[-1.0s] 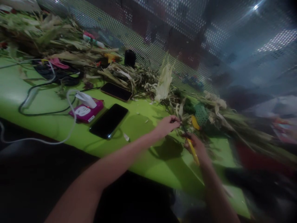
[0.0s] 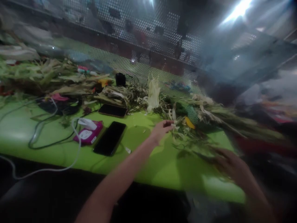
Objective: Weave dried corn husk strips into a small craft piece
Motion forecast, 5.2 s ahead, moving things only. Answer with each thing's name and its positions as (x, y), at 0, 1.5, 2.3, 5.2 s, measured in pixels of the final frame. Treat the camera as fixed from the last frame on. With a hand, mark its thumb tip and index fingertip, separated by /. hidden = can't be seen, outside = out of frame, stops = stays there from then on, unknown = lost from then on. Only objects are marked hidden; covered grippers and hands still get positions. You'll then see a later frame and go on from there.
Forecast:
yellow-handled scissors: (220, 165) (222, 171) stops
small woven husk piece: (174, 126) (175, 131) (177, 131) (166, 140)
left hand: (174, 127)/(174, 124) (177, 129)/(173, 131) unknown
right hand: (212, 153)/(208, 147) (178, 137)/(176, 137) (181, 137)/(180, 139) (171, 142)/(170, 143)

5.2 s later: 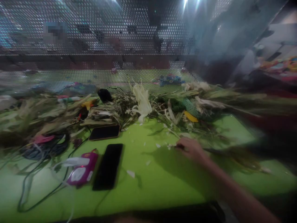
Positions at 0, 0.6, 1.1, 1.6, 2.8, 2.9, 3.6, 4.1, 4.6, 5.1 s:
pale dried corn husk: hidden hidden hidden (145, 107) (175, 108) (174, 108) (167, 112) (159, 114) (162, 113) (164, 114)
right hand: (177, 148)/(176, 149) (177, 150)/(177, 151) (174, 145)/(174, 147) (153, 120)/(149, 118) (176, 120)/(177, 117) (175, 121)/(175, 117) (170, 127)/(171, 124) (177, 122)/(174, 117) (173, 123)/(171, 124) (172, 122)/(172, 124)

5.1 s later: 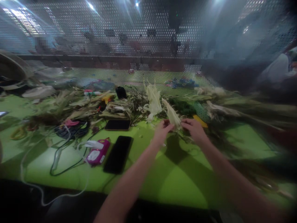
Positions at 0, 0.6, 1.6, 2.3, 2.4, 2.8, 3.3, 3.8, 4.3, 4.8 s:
pale dried corn husk: (172, 115) (168, 118) (173, 115) (176, 116) (175, 115) (173, 117) (163, 114) (179, 116) (180, 117) (156, 109)
left hand: (174, 125)/(172, 123) (172, 125)/(171, 122) (175, 128)/(175, 127) (174, 129)/(176, 126) (172, 127)/(173, 125) (172, 125)/(169, 126) (166, 124)/(167, 126) (174, 128)/(172, 126) (173, 127)/(173, 127) (162, 121)/(161, 122)
right hand: (180, 123)/(180, 125) (178, 125)/(179, 127) (178, 128)/(178, 127) stops

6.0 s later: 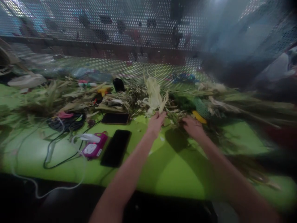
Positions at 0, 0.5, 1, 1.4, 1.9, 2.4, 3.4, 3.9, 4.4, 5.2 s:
pale dried corn husk: (163, 104) (179, 116) (154, 102) (170, 108) (177, 114) (162, 107) (153, 105) (156, 102) stops
left hand: (166, 112)/(166, 114) (174, 122)/(174, 123) (158, 106)/(155, 112) (173, 117)/(171, 120) (178, 122)/(175, 120) (169, 114)/(165, 117) (163, 109)/(159, 112) (165, 110)/(165, 109) unknown
right hand: (184, 123)/(180, 122) (184, 120)/(182, 120) (189, 116)/(187, 115) (189, 114)/(185, 116) (179, 123)/(178, 125) (185, 119)/(186, 127) (177, 124)/(176, 121) (177, 123)/(178, 126) (178, 124)/(178, 126) (190, 126)/(187, 126)

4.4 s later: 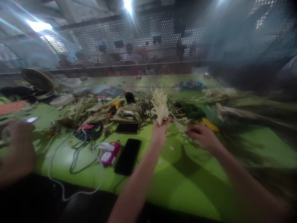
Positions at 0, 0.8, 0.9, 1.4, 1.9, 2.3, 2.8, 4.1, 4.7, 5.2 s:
pale dried corn husk: (163, 112) (163, 112) (164, 114) (187, 125) (169, 121) (170, 119) (176, 119) (178, 119) (175, 121) (190, 128)
right hand: (186, 132)/(187, 134) (198, 134)/(196, 134) (198, 137)/(195, 137) (194, 130)/(192, 128) (185, 132)/(183, 131) (182, 137)/(181, 139) (185, 133)/(185, 135) (184, 137)/(183, 138) (177, 143)/(174, 143) (184, 133)/(184, 131)

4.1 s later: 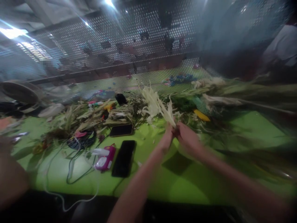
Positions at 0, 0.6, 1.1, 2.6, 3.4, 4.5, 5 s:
pale dried corn husk: (168, 115) (166, 118) (180, 122) (164, 116) (167, 117) hidden hidden
left hand: (170, 121)/(177, 118) (170, 121)/(174, 125) (179, 129)/(178, 130) (165, 118)/(167, 122) (165, 118)/(166, 124) unknown
right hand: (176, 132)/(176, 133) (170, 138)/(168, 139) (175, 128)/(175, 126) (170, 134)/(170, 138) (175, 142)/(179, 150) unknown

